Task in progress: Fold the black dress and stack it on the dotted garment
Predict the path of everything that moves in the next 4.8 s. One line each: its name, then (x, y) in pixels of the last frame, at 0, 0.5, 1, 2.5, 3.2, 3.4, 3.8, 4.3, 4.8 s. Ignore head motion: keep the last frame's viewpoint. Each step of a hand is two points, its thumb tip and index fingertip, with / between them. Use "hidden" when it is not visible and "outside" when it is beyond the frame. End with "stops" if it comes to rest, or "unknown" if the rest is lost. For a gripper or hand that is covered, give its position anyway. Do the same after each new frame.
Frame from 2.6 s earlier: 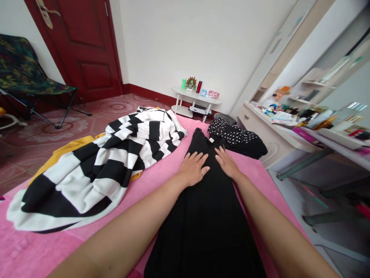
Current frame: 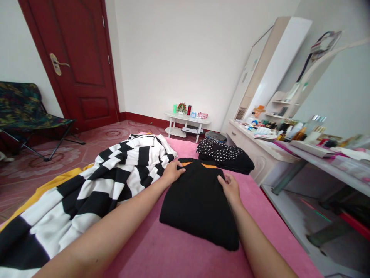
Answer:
black dress with gold neckline and orange lining: (199, 202) (199, 203) (214, 177) (185, 211) (193, 236) (194, 242) (196, 223) (195, 225) (190, 234)
left hand: (184, 169)/(182, 166) (194, 164)/(190, 162) (181, 183)/(195, 167) (146, 210)/(153, 218) (174, 251)/(175, 213) (197, 208)/(192, 197) (207, 195)/(203, 178) (209, 196)/(203, 180) (189, 182)/(188, 172)
right hand: (220, 175)/(223, 172) (210, 171)/(212, 172) (242, 205)/(236, 184) (229, 262)/(211, 244) (229, 243)/(224, 226) (231, 206)/(228, 204) (214, 185)/(215, 177) (217, 179)/(214, 179) (191, 200)/(197, 181)

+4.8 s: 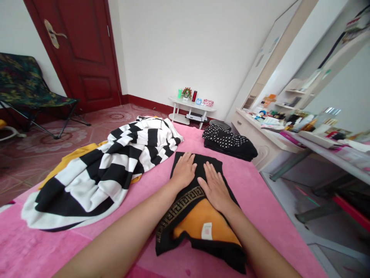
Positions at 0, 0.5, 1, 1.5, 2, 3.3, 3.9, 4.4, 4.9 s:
black dress with gold neckline and orange lining: (198, 202) (198, 202) (198, 202) (203, 203) (203, 206) (194, 203) (194, 204) (194, 206) (228, 219)
left hand: (197, 163)/(195, 154) (199, 193)/(194, 168) (207, 244)/(205, 200) (205, 235)/(206, 200) (185, 202)/(178, 175) (175, 173)/(185, 164) (180, 172)/(182, 162) (179, 181)/(173, 170) (225, 242)/(229, 204)
right hand: (199, 177)/(203, 163) (207, 184)/(212, 171) (214, 235)/(211, 205) (222, 214)/(224, 204) (222, 192)/(221, 197) (225, 234)/(220, 231) (215, 187)/(214, 179) (239, 213)/(228, 206) (217, 181)/(214, 177)

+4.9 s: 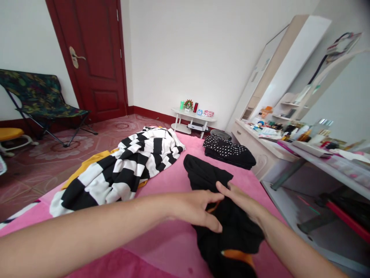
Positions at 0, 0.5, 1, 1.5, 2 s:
black dress with gold neckline and orange lining: (225, 216) (242, 188) (235, 131) (231, 143) (231, 146)
left hand: (222, 234)/(226, 205) (196, 187)/(207, 189) (194, 187)/(202, 188) stops
right hand: (215, 184)/(213, 182) (238, 180)/(235, 166) (242, 134)/(237, 125) (223, 150)/(224, 137) (244, 158)/(239, 147)

